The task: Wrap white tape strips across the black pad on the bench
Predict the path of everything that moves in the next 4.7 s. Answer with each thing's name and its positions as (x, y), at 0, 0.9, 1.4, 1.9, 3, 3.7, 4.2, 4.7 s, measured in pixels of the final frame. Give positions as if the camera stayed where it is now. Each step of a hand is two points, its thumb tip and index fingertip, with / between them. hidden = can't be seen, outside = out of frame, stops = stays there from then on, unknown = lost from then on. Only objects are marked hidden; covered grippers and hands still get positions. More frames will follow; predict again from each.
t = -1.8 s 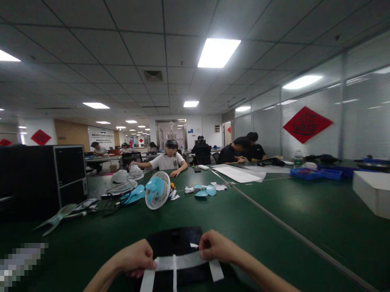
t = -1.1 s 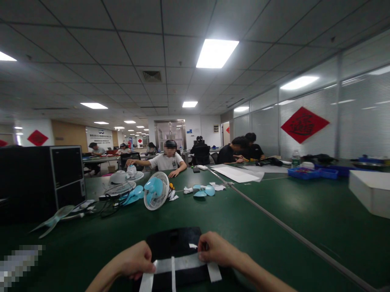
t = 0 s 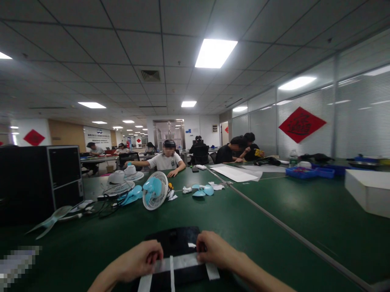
black glossy pad: (175, 262) (175, 262) (175, 262) (175, 262) (175, 262) (176, 260) (190, 244) (258, 231)
white E-shaped tape strip: (175, 263) (173, 264) (174, 264) (173, 262) (175, 263) (175, 263) (186, 241) (252, 223)
left hand: (151, 272)/(161, 265) (168, 268)/(172, 274) (166, 268)/(172, 271) (163, 269)/(171, 270) (142, 275)/(141, 267) (129, 241)/(126, 245) stops
right hand: (202, 260)/(199, 253) (182, 286)/(172, 281) outside/(170, 291) unknown

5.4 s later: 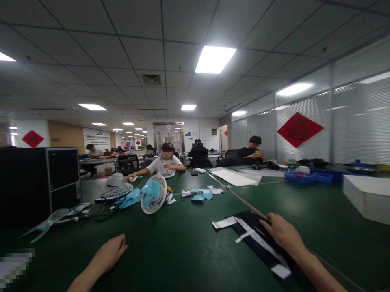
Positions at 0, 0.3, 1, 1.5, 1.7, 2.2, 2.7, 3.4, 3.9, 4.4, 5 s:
black glossy pad: (267, 243) (265, 241) (265, 241) (265, 241) (265, 241) (265, 241) (264, 238) (238, 229) (171, 264) (166, 268) (168, 266)
white E-shaped tape strip: (253, 234) (252, 233) (252, 233) (232, 206) (224, 194) (213, 226) stops
left hand: (125, 245)/(123, 250) (126, 245)/(124, 250) (126, 245)/(123, 249) (126, 246)/(124, 249) (126, 246)/(124, 249) (126, 246)/(124, 250) (126, 246)/(124, 250) (126, 246)/(124, 249) (126, 245)/(123, 250) (142, 252)/(143, 241) (144, 263)/(147, 240)
right hand: (263, 220)/(267, 225) (273, 239)/(280, 248) (277, 249)/(275, 244) (248, 217)/(245, 209) (237, 210)/(232, 205) (226, 235)/(222, 239) (258, 220)/(259, 220) (243, 209)/(241, 209) (175, 240)/(173, 237) (169, 241)/(166, 236) (220, 233)/(219, 233)

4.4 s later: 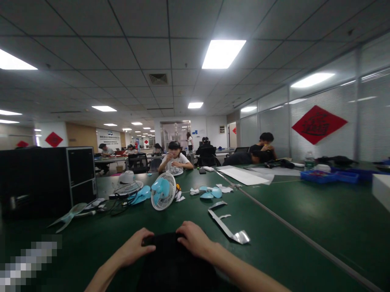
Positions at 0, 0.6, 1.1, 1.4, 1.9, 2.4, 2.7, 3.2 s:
white E-shaped tape strip: (222, 225) (222, 223) (227, 198) (210, 202) (179, 236) (179, 260) (179, 265) (178, 267)
left hand: (154, 246)/(155, 236) (156, 257)/(158, 235) (156, 256)/(158, 235) (153, 228)/(154, 222) (160, 228)/(159, 242) (161, 263)/(154, 266) (159, 270)/(149, 272) (158, 272)/(148, 273)
right hand: (180, 238)/(177, 232) (231, 232)/(230, 232) (238, 210)/(237, 215) (223, 212)/(222, 218) (204, 241)/(203, 248) (208, 258)/(205, 258) (207, 261)/(204, 261) (206, 261)/(203, 261)

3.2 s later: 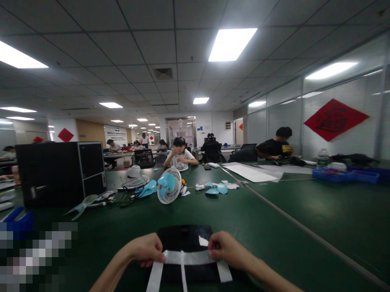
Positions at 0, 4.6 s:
left hand: (165, 262)/(156, 262) (162, 262)/(164, 231)
right hand: (212, 255)/(209, 254) (190, 287)/(175, 280)

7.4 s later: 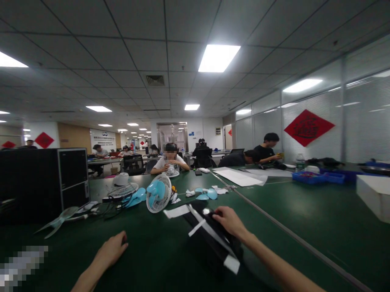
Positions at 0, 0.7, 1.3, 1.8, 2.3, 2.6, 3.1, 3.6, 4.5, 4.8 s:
black glossy pad: (214, 237) (276, 237) (280, 237) (280, 237) (280, 237) (280, 237) (279, 237) (239, 226) (171, 259) (176, 259)
white E-shaped tape strip: (206, 225) (265, 230) (265, 228) (259, 223) (236, 225) (234, 234) stops
left hand: (125, 244)/(126, 243) (125, 244)/(125, 243) (125, 244)/(126, 243) (125, 244)/(126, 243) (125, 244)/(126, 243) (125, 245)/(125, 242) (126, 244)/(126, 242) (126, 244)/(126, 242) (157, 255)/(154, 233) (158, 254)/(155, 235)
right hand: (215, 216)/(214, 216) (279, 222)/(280, 227) (281, 244)/(283, 239) (270, 224)/(268, 226) (253, 234)/(249, 237) (254, 244)/(254, 244) (280, 221)/(281, 224) (237, 204)/(236, 202) (175, 238)/(173, 233) (204, 235)/(199, 227)

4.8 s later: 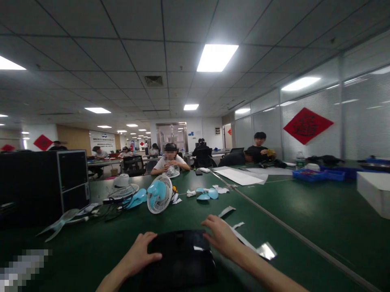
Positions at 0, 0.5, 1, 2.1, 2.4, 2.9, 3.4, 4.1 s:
white E-shaped tape strip: (239, 236) (236, 233) (237, 218) (183, 262) stops
left hand: (160, 255)/(157, 235) (161, 254)/(157, 236) (161, 254)/(157, 236) (160, 267)/(163, 260) (161, 268)/(163, 261) (161, 268)/(164, 262) (163, 266)/(175, 270) (165, 267)/(174, 270)
right hand: (206, 235)/(201, 227) (252, 252)/(250, 249) (255, 230)/(250, 229) (210, 257)/(206, 258) (210, 256)/(205, 258) (209, 256)/(205, 257) (203, 260)/(195, 265) outside/(180, 285)

